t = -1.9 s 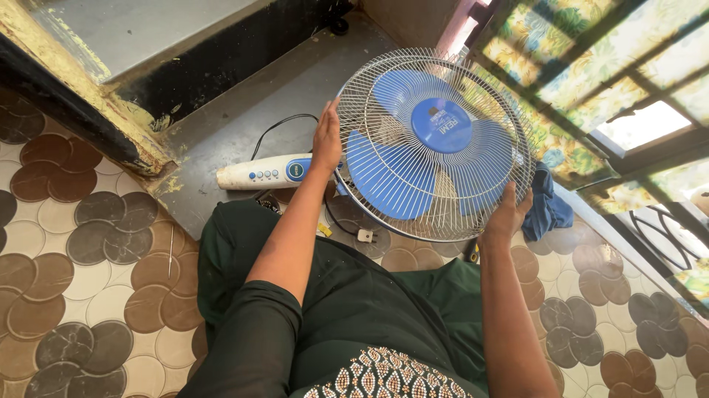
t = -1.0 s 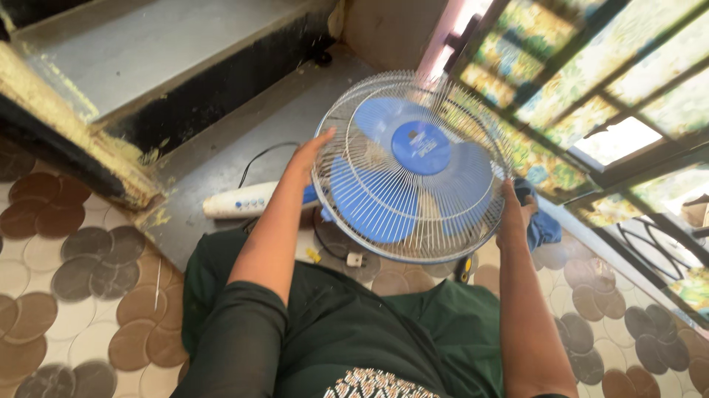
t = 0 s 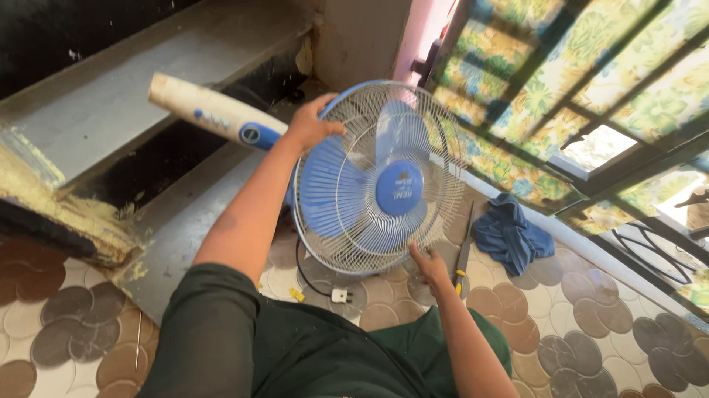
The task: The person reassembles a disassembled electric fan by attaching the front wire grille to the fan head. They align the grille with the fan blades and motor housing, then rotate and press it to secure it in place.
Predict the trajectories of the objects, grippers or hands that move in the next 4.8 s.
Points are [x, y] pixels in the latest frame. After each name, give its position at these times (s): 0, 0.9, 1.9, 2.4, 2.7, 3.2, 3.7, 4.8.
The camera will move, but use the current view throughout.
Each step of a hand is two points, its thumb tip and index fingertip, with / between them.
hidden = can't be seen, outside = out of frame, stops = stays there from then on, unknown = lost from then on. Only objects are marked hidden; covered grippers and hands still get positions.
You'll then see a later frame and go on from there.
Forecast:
white wire front grille with blue center cap: [390, 182] [366, 194] [344, 211] [343, 207] [365, 213] [363, 207] [354, 204] [348, 197]
white and blue electric fan body with blades: [348, 168] [321, 184] [302, 174] [298, 174] [315, 183] stops
left hand: [343, 131]/[341, 97] [301, 154]/[286, 130] [271, 162]/[278, 143] [286, 166]/[284, 155] [287, 169]/[284, 170] [267, 160]/[273, 165] [274, 166]/[258, 143] [284, 175]/[263, 144]
right hand: [413, 248]/[429, 253] [350, 217]/[382, 179] [357, 201]/[325, 131] [362, 193]/[349, 133] [424, 184]/[461, 167] [437, 177]/[450, 175] [423, 167]/[444, 162] [425, 139]/[431, 150]

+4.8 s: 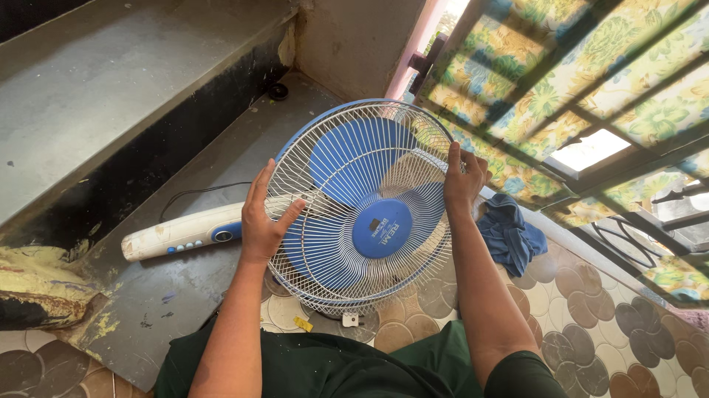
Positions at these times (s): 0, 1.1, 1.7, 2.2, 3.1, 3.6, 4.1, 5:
white wire front grille with blue center cap: [373, 218] [375, 219] [378, 221] [386, 225] [384, 210] [381, 204] [382, 205] [386, 214]
white and blue electric fan body with blades: [336, 207] [336, 205] [337, 208] [345, 206] [347, 207] [347, 207] [347, 207] [353, 218]
left hand: [303, 201]/[272, 161] [306, 198]/[275, 177] [302, 197]/[276, 177] [313, 220]/[277, 207] [320, 184]/[279, 169] [319, 180]/[273, 163] [321, 171]/[263, 147] [345, 156]/[303, 123]
right hand: [453, 145]/[454, 155] [393, 198]/[407, 182] [360, 250]/[388, 204] [440, 228]/[477, 217] [452, 217]/[476, 212] [447, 218]/[472, 215] [441, 212]/[470, 208] [401, 114]/[419, 96]

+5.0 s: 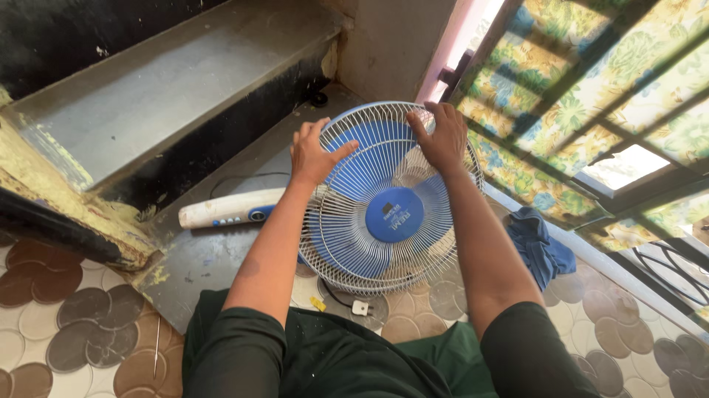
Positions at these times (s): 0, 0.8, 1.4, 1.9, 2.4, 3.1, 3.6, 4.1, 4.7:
white wire front grille with blue center cap: [392, 203] [395, 214] [398, 215] [393, 212] [395, 224] [394, 220] [393, 227] [398, 223] [397, 220]
left hand: [358, 149]/[327, 121] [371, 157]/[355, 119] [400, 148]/[378, 108] [379, 111]/[371, 116] [378, 119]/[367, 119] [377, 117]/[371, 121] [380, 118]/[368, 122] [390, 149]/[377, 124] [358, 169]/[325, 144]
right hand: [408, 116]/[427, 103] [410, 124]/[431, 115] [413, 127]/[428, 117] [417, 108]/[418, 112] [414, 119]/[415, 124] [468, 185]/[481, 171] [464, 179]/[483, 169] [469, 172]/[483, 163] [480, 256]/[471, 252]

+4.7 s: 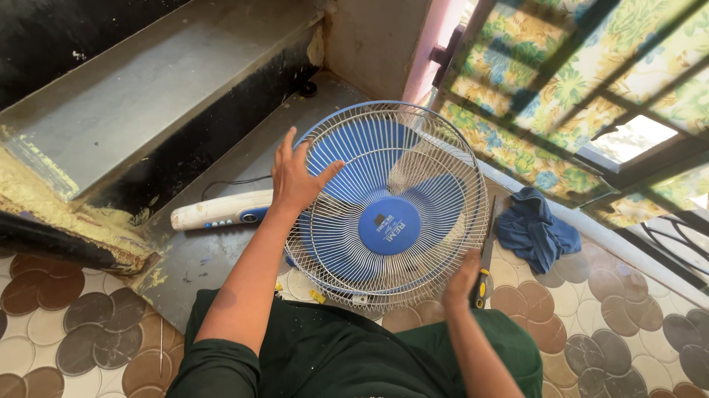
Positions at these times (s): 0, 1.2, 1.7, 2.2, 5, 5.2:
left hand: [342, 166]/[309, 142] [334, 165]/[299, 127] [323, 158]/[298, 142] [322, 182]/[292, 156] unknown
right hand: [476, 247]/[467, 243] [471, 246]/[468, 237] [467, 245]/[449, 234] [470, 239]/[457, 229] [464, 234]/[454, 238] [460, 231]/[471, 245]

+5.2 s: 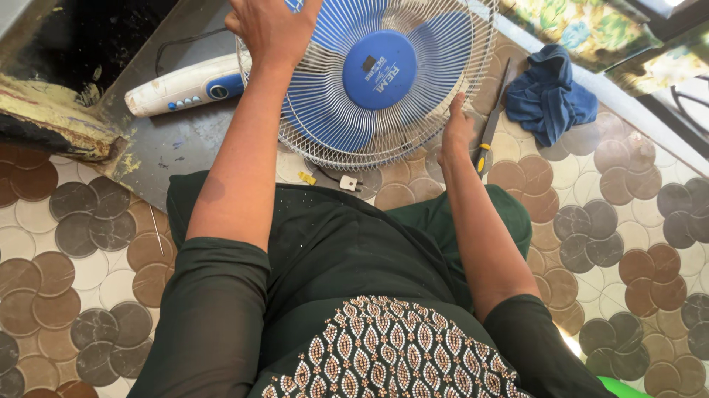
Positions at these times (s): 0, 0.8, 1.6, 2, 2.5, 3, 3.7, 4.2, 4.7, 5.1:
white wire front grille with blue center cap: [374, 60] [363, 61] [348, 58] [360, 58] [381, 64] [379, 59] [384, 48] [383, 50] [391, 36] [385, 44]
white and blue electric fan body with blades: [336, 60] [320, 62] [298, 58] [306, 60] [333, 65] [331, 56] [333, 52] [340, 46] [347, 41] [343, 40]
left hand: outside [232, 75]/[222, 54] [272, 125]/[248, 78] [281, 124]/[261, 86] [279, 131]/[246, 80] [278, 134]/[247, 85] [290, 72]/[230, 38] [294, 50]/[247, 27] [292, 19]/outside [291, 34]/[245, 9]
right hand: [460, 92]/[471, 110] [246, 48]/outside [254, 27]/outside [248, 28]/outside [455, 4]/outside [508, 26]/[492, 36] [528, 2]/outside [511, 2]/[507, 6] [530, 7]/[509, 10] [516, 12]/[495, 19]

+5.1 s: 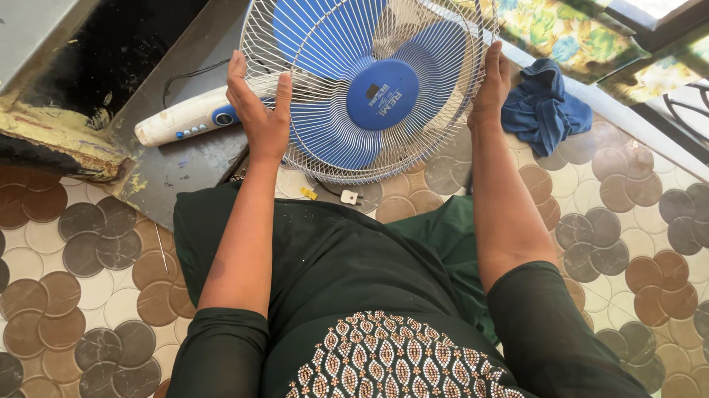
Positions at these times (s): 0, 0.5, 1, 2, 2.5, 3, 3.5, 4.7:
white wire front grille with blue center cap: [378, 80] [378, 81] [367, 77] [347, 62] [374, 73] [364, 98] [370, 78] [369, 72]
white and blue electric fan body with blades: [338, 77] [338, 78] [330, 87] [348, 66] [348, 61] [344, 59] [355, 56] [354, 59]
left hand: [289, 76]/[246, 56] [292, 77]/[248, 55] [286, 75]/[239, 48] [471, 54]/[468, 40] outside outside outside outside
right hand: [500, 45]/[482, 51] [496, 49]/[479, 50] [489, 68]/[463, 64] [460, 96]/[451, 81] [488, 82]/[456, 74] [477, 92]/[455, 102] [480, 89]/[447, 103] [477, 92]/[457, 84]

